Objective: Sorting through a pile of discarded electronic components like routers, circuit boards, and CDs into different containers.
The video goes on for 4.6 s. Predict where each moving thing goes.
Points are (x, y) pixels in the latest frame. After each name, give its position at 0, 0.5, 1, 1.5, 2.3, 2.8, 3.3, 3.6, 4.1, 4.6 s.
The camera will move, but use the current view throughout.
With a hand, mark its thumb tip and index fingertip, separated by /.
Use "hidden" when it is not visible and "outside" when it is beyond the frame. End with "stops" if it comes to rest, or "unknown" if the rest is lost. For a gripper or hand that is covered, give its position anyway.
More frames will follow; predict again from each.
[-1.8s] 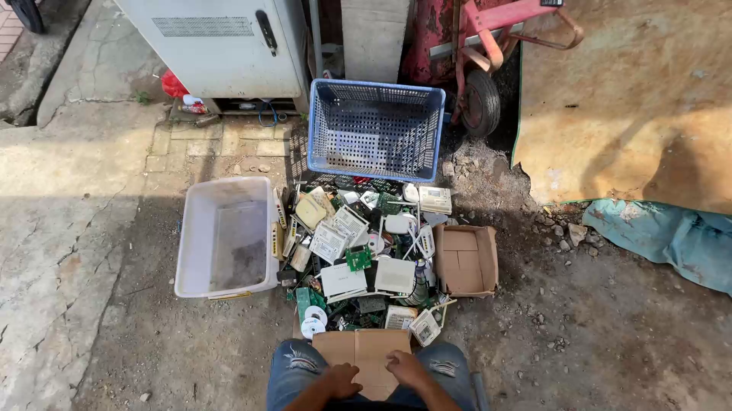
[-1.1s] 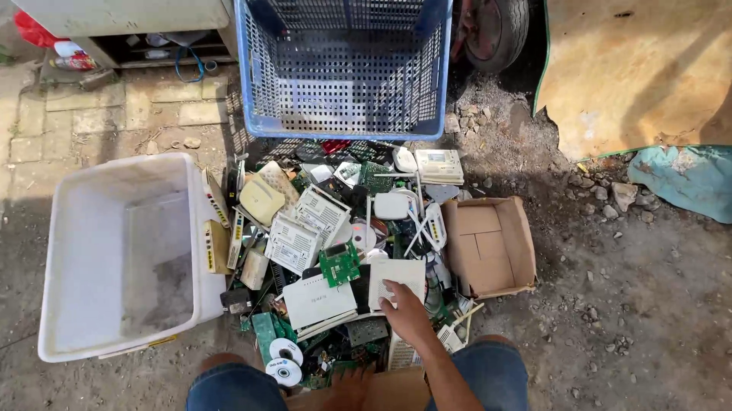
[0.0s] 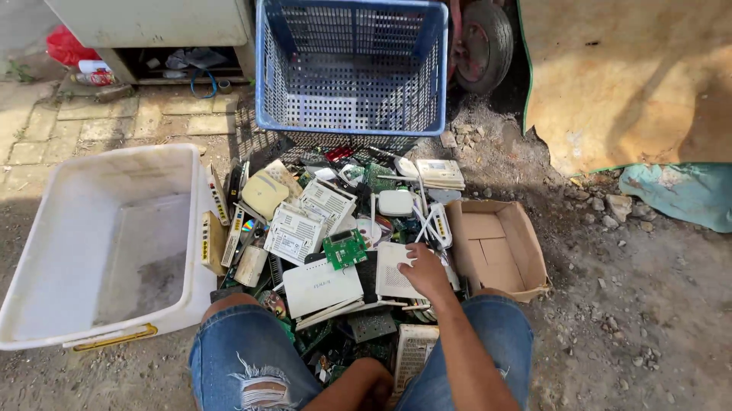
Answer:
green circuit board: (345, 250) (346, 251) (344, 253) (357, 244) (363, 245) (344, 251) (340, 254) (370, 251) (384, 196) (367, 137)
left hand: (393, 403)/(382, 396) (376, 316)/(371, 321) (337, 275)/(340, 276) (337, 269)/(338, 249) (344, 270)/(332, 242) (334, 270)/(331, 249) (331, 268)/(332, 252) (353, 280)/(358, 262) (366, 321)/(348, 274) (375, 309)/(347, 266)
right hand: (400, 264)/(408, 245) (362, 258)/(363, 247) (355, 253)/(356, 248) (382, 269)/(394, 245) (381, 272)/(391, 253) (351, 290)/(344, 291) (359, 289)/(353, 280) (376, 280)/(371, 263) (389, 209)/(389, 208) (368, 146)/(373, 150)

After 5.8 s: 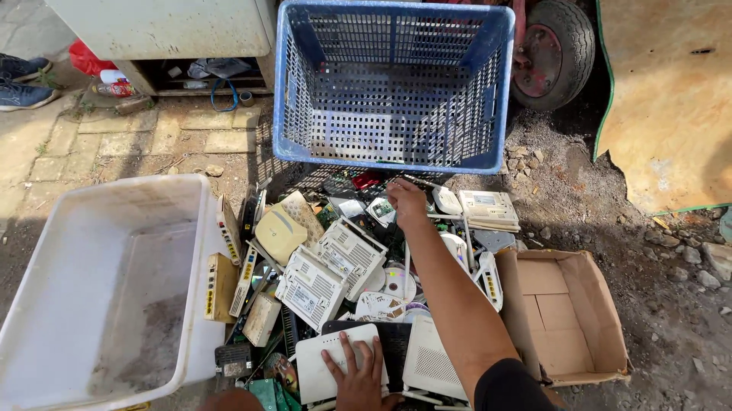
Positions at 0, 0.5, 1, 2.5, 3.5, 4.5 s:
off-white square router with vent grille: (439, 358) (445, 360) (428, 338) (413, 382) (381, 337) (317, 410)
left hand: (409, 396)/(375, 338) (412, 398)/(378, 331) (411, 388)/(386, 341) (349, 398)/(349, 359) (322, 383)/(316, 344) (283, 404)/(271, 335)
right hand: (389, 189)/(399, 183) (415, 327)/(428, 295) (449, 328)/(479, 315) (418, 410)/(417, 391) (402, 377)/(405, 326) outside

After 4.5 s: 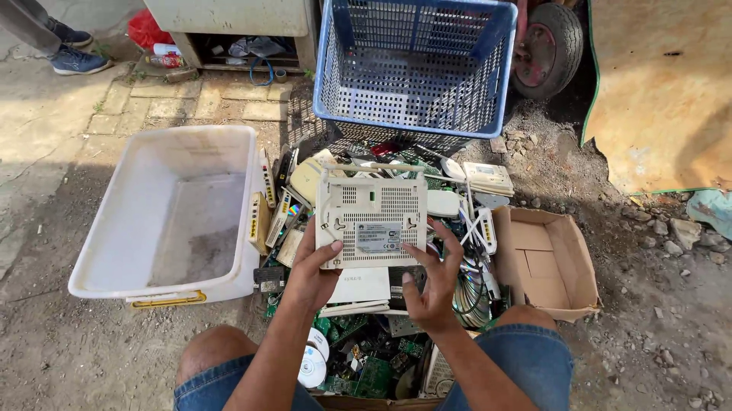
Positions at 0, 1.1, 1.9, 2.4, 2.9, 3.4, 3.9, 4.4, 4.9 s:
off-white square router with vent grille: (373, 221) (359, 218) (220, 250) (217, 260) stops
white Tenda router: (357, 283) (357, 283) (357, 283) (357, 283) (351, 278) (361, 264) (425, 228) (427, 246) (406, 246)
left hand: (338, 246)/(328, 208) (340, 252)/(328, 210) (331, 255)/(337, 251) (330, 245)/(338, 243) (355, 214)/(363, 219) (344, 228)/(340, 225) (384, 260)/(367, 223) (376, 263)/(374, 221) (352, 247)/(358, 207)
right hand: (403, 266)/(400, 245) (380, 243)/(389, 215) (211, 251)/(220, 252) (222, 262)/(223, 263) (363, 301)/(371, 253) (377, 264)/(385, 255) (418, 269)/(428, 241) (455, 238)/(449, 232) (439, 249)/(444, 233)

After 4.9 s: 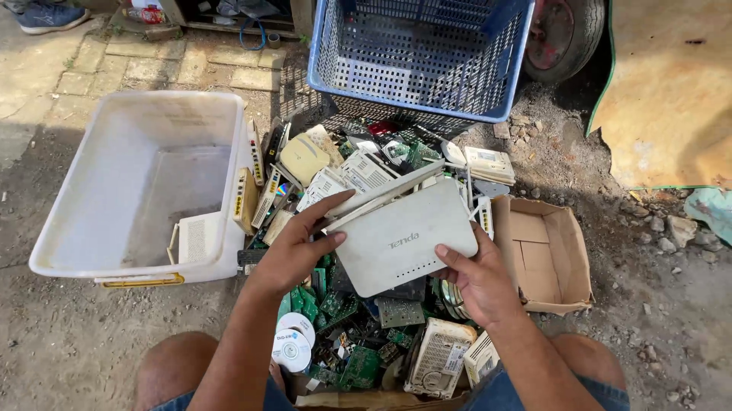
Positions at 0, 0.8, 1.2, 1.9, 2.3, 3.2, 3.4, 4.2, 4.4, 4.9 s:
white Tenda router: (404, 237) (413, 204) (418, 197) (400, 216) (385, 193) (258, 193) (199, 203) (189, 192) stops
black network switch: (383, 285) (383, 285) (383, 285) (383, 285) (383, 285) (383, 285) (383, 285) (383, 285) (383, 285) (370, 269)
left hand: (345, 238)/(354, 194) (361, 234)/(346, 195) (364, 230)/(353, 190) (418, 269)/(374, 197) (355, 230)/(346, 200) (160, 187)/(144, 175) (182, 189)/(178, 184) (218, 186)/(223, 177) (220, 185)/(226, 177) (300, 201)/(302, 197)
right hand: (439, 243)/(445, 225) (448, 229)/(453, 217) (453, 225)/(456, 211) (417, 256)/(429, 221) (409, 253)/(414, 233) (293, 194)/(305, 171) (242, 192)/(247, 176) (236, 196)/(244, 184) (306, 220)/(303, 211) (382, 274)/(402, 231)

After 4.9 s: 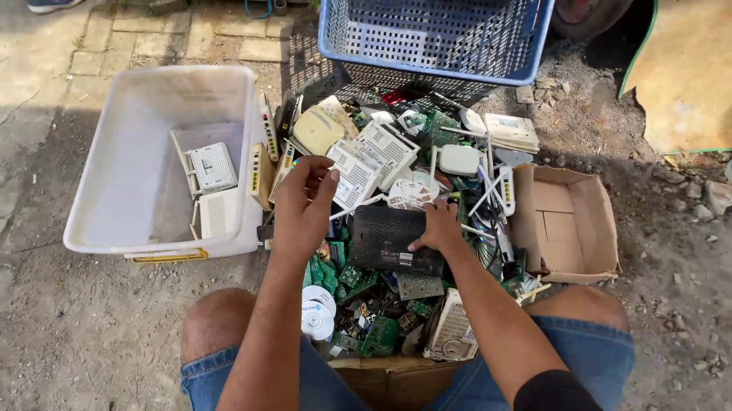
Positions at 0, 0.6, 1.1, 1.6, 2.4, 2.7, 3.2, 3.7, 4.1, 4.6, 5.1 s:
black network switch: (396, 240) (400, 184) (461, 150) (462, 158) (441, 188) (442, 177) (449, 64) (441, 64) stops
left hand: (329, 168)/(330, 164) (358, 165)/(319, 158) (385, 185)/(339, 137) (387, 193)/(355, 138) (383, 183)/(351, 129) (383, 176)/(353, 143) (425, 255)/(429, 233) (465, 302)/(463, 279) (442, 247)/(445, 235) (422, 241)/(420, 222) (399, 232)/(401, 210)
right hand: (406, 245)/(425, 202) (422, 208)/(430, 187) (478, 213)/(505, 174) (494, 200)/(542, 149) (484, 214)/(501, 189) (467, 208)/(484, 176) (458, 76)/(461, 83) (427, 98)/(436, 96) (407, 215)/(413, 199) (390, 252)/(414, 204) (390, 253)/(416, 203)

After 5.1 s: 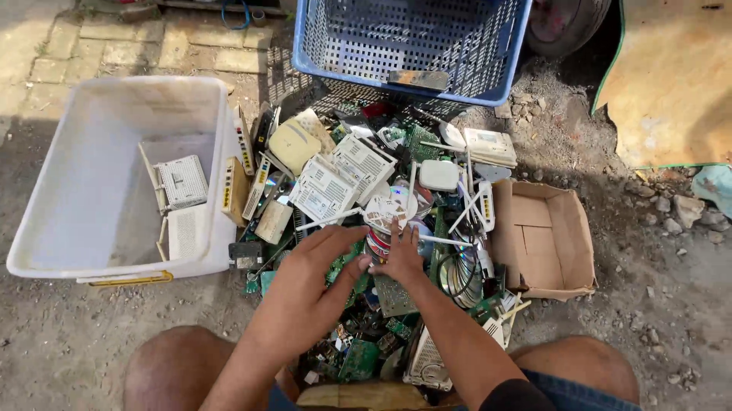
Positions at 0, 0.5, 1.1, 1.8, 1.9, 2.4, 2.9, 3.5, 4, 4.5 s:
small stained white router with two antennas: (385, 213) (386, 213) (393, 203) (398, 197) (402, 198) (422, 222) (420, 220) (429, 229) (427, 224) (421, 217)
left hand: (366, 261)/(371, 235) (381, 236)/(387, 218) (377, 213)/(375, 208) (364, 197)/(335, 155) (365, 199)/(341, 158) (382, 213)/(368, 176) (377, 211)/(328, 154) (391, 217)/(365, 143) (392, 216)/(363, 146) (447, 264)/(414, 181)
right hand: (369, 269)/(396, 218) (370, 269)/(396, 218) (402, 217)/(412, 204) (445, 192)/(486, 162) (461, 184)/(483, 171) (479, 205)/(470, 176) (474, 195)/(484, 135) (479, 195)/(508, 119) (476, 190)/(508, 118) (426, 224)/(487, 157)

